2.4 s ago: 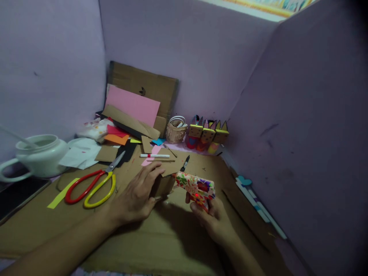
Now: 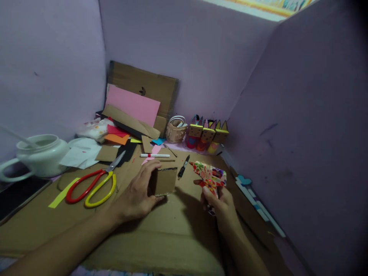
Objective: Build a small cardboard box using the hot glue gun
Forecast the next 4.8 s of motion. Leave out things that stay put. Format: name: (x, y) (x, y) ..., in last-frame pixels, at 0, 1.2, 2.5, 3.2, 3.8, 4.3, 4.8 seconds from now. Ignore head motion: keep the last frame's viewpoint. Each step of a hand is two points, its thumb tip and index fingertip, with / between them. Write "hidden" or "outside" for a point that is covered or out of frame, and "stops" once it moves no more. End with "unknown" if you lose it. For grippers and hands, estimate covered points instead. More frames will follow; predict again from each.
small cardboard box: (164, 182) (174, 200) (176, 213) (176, 217) stops
floral-patterned hot glue gun: (210, 175) (204, 180) stops
left hand: (163, 193)/(163, 166) (169, 221)/(172, 181) (170, 238)/(174, 194) (168, 243)/(177, 193) (166, 241)/(176, 195) stops
right hand: (202, 186)/(198, 186) (181, 227)/(198, 172) (179, 245)/(181, 195) (180, 252)/(182, 199) stops

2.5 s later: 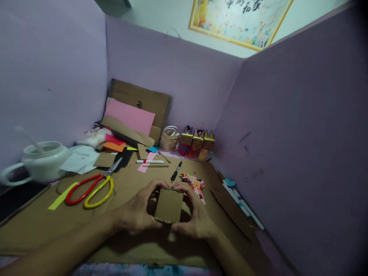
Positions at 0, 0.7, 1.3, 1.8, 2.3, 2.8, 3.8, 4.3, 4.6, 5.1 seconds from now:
small cardboard box: (169, 206) (169, 209) (169, 209) (169, 209) (169, 209) (168, 208) (154, 180) (154, 187) (153, 187) (155, 185)
floral-patterned hot glue gun: (194, 183) (194, 183) (194, 183) (194, 183) (194, 183) (194, 183) (198, 172) (182, 185) (181, 186) (185, 182)
left hand: (165, 228)/(168, 191) (162, 232)/(170, 189) (161, 231)/(169, 191) (161, 233)/(169, 191) (160, 232)/(168, 192) (163, 225)/(169, 193) (151, 192)/(155, 171) (155, 198)/(159, 174) (155, 197)/(159, 175) (150, 192)/(158, 174)
right hand: (172, 231)/(174, 191) (173, 237)/(175, 193) (173, 235)/(174, 193) (172, 235)/(173, 194) (172, 237)/(173, 194) (170, 237)/(172, 188) (194, 188)/(187, 187) (181, 200)/(178, 202) (180, 200)/(178, 202) (184, 196)/(180, 193)

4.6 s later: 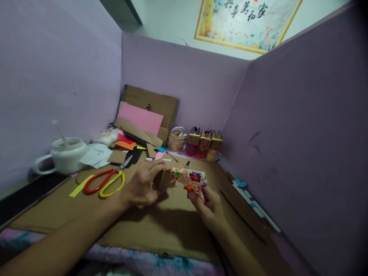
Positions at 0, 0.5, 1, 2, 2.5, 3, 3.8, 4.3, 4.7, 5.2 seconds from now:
small cardboard box: (163, 180) (165, 178) (165, 176) (165, 174) (167, 176) (168, 176) (173, 189) (176, 194) (177, 194) (178, 197)
floral-patterned hot glue gun: (190, 179) (194, 176) (199, 175) (204, 170) (199, 172) (201, 169) (198, 177) stops
left hand: (164, 190)/(169, 168) (160, 186)/(168, 167) (160, 185)/(166, 165) (162, 184)/(164, 162) (164, 187)/(165, 164) (165, 191)/(166, 165) (169, 205)/(173, 175) (172, 213)/(176, 179) (173, 213)/(175, 170) (171, 219)/(177, 183)
right hand: (189, 193)/(188, 196) (193, 189)/(189, 188) (197, 188)/(193, 185) (202, 180)/(200, 187) (198, 185)/(196, 191) (200, 178)/(199, 185) (171, 213)/(181, 172) (175, 215)/(182, 181) (176, 214)/(183, 182) (176, 219)/(181, 178)

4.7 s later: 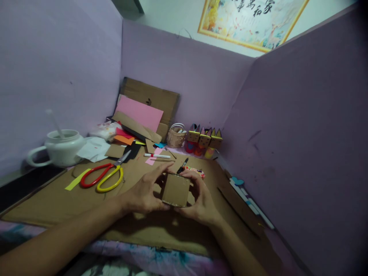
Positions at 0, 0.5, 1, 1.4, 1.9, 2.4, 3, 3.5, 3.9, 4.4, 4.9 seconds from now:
small cardboard box: (175, 190) (176, 193) (176, 195) (176, 195) (176, 188) (178, 179) (176, 184) (175, 188) stops
left hand: (171, 208)/(174, 166) (169, 214)/(176, 179) (169, 217)/(178, 179) (170, 216)/(179, 180) (165, 199)/(178, 183) (163, 189)/(170, 160) (157, 189)/(176, 171) (166, 197)/(176, 177) (165, 197)/(177, 178) (163, 196)/(177, 178) (163, 193)/(178, 178)
right hand: (174, 209)/(182, 178) (174, 215)/(180, 174) (175, 215)/(179, 181) (175, 217)/(179, 181) (193, 176)/(180, 172) (174, 196)/(185, 166) (183, 194)/(178, 172) (185, 203)/(177, 179) stops

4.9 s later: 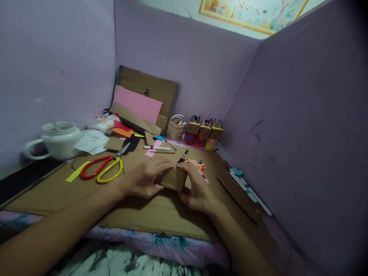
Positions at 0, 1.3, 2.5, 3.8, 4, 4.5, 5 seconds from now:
left hand: (162, 183)/(177, 169) (163, 176)/(170, 158) (171, 201)/(175, 167) (170, 193)/(173, 157) (169, 190)/(174, 161) (170, 193)/(173, 158) (169, 192)/(174, 162)
right hand: (182, 191)/(176, 168) (195, 163)/(183, 164) (173, 200)/(180, 168) (176, 190)/(189, 154) (175, 192)/(188, 154) stops

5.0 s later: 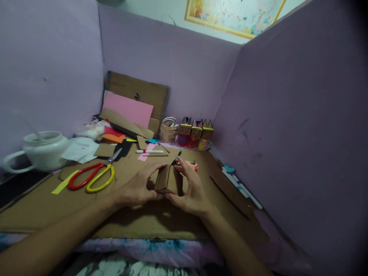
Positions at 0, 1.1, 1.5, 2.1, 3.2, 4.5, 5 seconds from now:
small cardboard box: (169, 179) (168, 182) (173, 172) (166, 180) (169, 176) (168, 183) (168, 181)
left hand: (162, 195)/(166, 165) (157, 190)/(168, 167) (166, 190)/(163, 154) (163, 177)/(169, 168) (167, 192)/(168, 161) (167, 190)/(171, 170) (165, 192)/(174, 168)
right hand: (167, 195)/(178, 157) (167, 196)/(177, 163) (167, 186)/(182, 158) (169, 183)/(173, 171) (167, 187)/(179, 158) (166, 194)/(167, 168) (171, 197)/(168, 171)

